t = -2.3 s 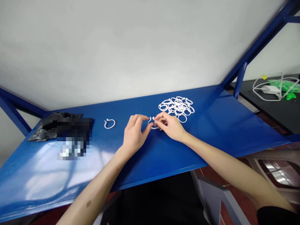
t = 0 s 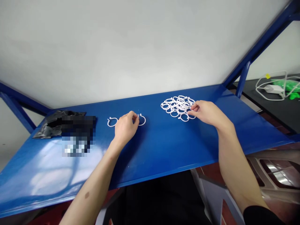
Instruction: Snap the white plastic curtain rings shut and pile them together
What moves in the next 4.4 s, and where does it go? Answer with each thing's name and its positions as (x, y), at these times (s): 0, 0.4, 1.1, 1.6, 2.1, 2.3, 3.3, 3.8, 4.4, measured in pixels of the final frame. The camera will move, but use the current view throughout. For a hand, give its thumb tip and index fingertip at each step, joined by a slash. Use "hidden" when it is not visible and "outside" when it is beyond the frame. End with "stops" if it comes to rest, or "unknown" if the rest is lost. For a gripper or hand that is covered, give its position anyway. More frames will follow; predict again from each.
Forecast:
white plastic curtain ring: (141, 121) (155, 125) (157, 125) (159, 130) (183, 108) (183, 108) hidden hidden hidden
white plastic curtain ring: (112, 122) (112, 122) (112, 122) (112, 122) (113, 122) (113, 122) (157, 120) (156, 123) (158, 125)
left hand: (136, 118)/(137, 119) (151, 124)/(149, 126) (155, 124)/(156, 126) (152, 128)/(155, 131) (124, 116)/(119, 112) (118, 117)/(112, 115) (159, 129)/(158, 131) (154, 120)/(155, 121) (154, 123)/(155, 123)
right hand: (188, 112)/(191, 112) (158, 125)/(159, 123) (158, 125)/(157, 127) (159, 129)/(158, 132) (177, 105)/(175, 106) (179, 106)/(178, 107) (158, 123)/(158, 122) stops

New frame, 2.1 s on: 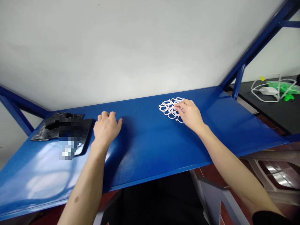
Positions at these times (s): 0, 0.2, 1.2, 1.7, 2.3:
white plastic curtain ring: (111, 124) (111, 124) (154, 122) (153, 125) (155, 126)
left hand: (122, 118)/(117, 114) (117, 119)/(110, 117) (157, 130)/(156, 133) (152, 122)/(153, 122) (152, 125)/(153, 125)
right hand: (175, 107)/(173, 107) (177, 107)/(176, 108) (156, 125)/(156, 124) stops

